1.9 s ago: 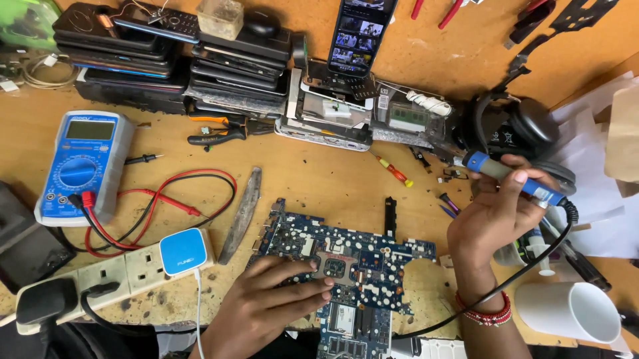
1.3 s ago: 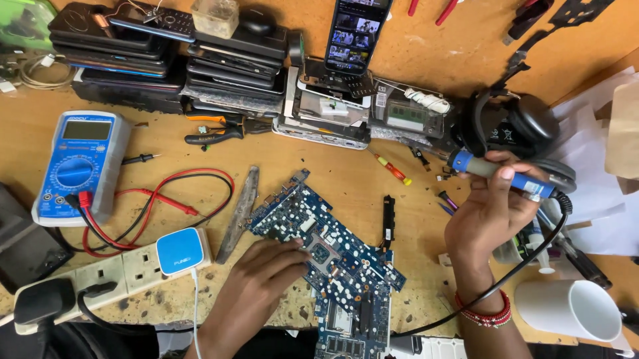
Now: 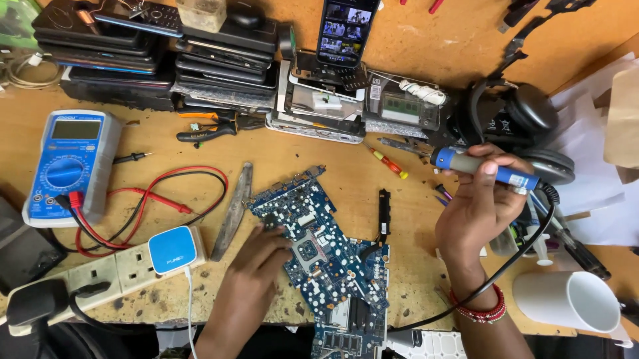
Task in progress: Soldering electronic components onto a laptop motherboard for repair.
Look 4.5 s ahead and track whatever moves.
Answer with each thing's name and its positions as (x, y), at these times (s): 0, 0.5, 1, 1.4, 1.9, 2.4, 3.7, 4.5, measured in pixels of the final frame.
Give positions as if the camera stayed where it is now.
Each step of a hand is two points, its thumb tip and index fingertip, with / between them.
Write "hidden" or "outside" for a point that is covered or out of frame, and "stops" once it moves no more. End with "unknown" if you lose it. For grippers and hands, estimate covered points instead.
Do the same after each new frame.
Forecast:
left hand: (268, 266)/(296, 256) (259, 269)/(254, 250) (268, 282)/(256, 258) (257, 280)/(257, 274) (258, 278)/(279, 267) (316, 285)/(317, 273) (327, 285)/(322, 283) (327, 285)/(322, 285)
right hand: (491, 165)/(495, 162) (473, 169)/(474, 166) (446, 178)/(451, 177) (436, 184)/(440, 181) (416, 196)/(423, 189) (409, 196)/(414, 195) (383, 220)/(387, 217) (387, 221)/(389, 218)

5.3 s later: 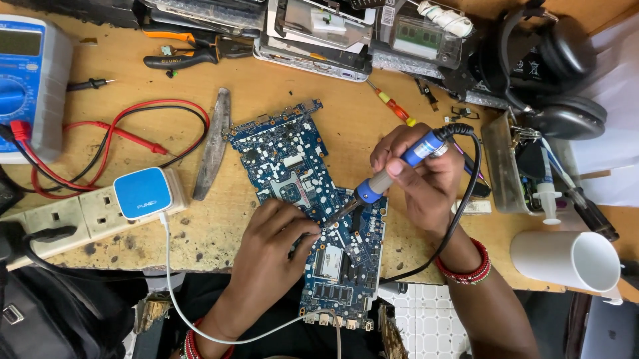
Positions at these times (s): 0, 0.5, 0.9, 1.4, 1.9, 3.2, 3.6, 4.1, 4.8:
right hand: (390, 162)/(395, 160) (380, 158)/(392, 158) (384, 146)/(394, 150) (381, 143)/(389, 151) (379, 143)/(387, 152) (382, 149)/(390, 152) (381, 151)/(389, 152) (383, 151)/(391, 152) (385, 147)/(393, 149)

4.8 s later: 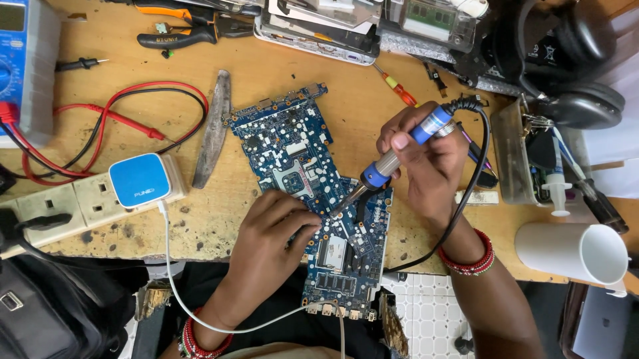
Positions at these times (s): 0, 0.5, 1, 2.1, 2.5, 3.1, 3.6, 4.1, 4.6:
left hand: (320, 226)/(316, 222) (317, 223)/(314, 222) (317, 222)/(314, 222) (316, 221)/(312, 221) (316, 221)/(312, 222) (314, 221)/(311, 224) (311, 217)/(309, 220) stops
right hand: (395, 136)/(403, 137) (393, 136)/(401, 137) (393, 133)/(401, 136) (382, 137)/(398, 140) (383, 126)/(394, 137) (380, 132)/(395, 138) (383, 126)/(391, 137) (388, 117)/(386, 126) (398, 112)/(396, 123)

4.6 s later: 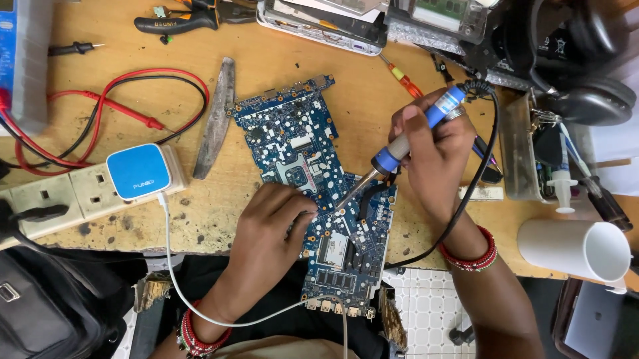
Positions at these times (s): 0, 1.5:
left hand: (311, 211)/(315, 214) (303, 236)/(280, 206)
right hand: (408, 105)/(405, 117) (421, 104)/(422, 119)

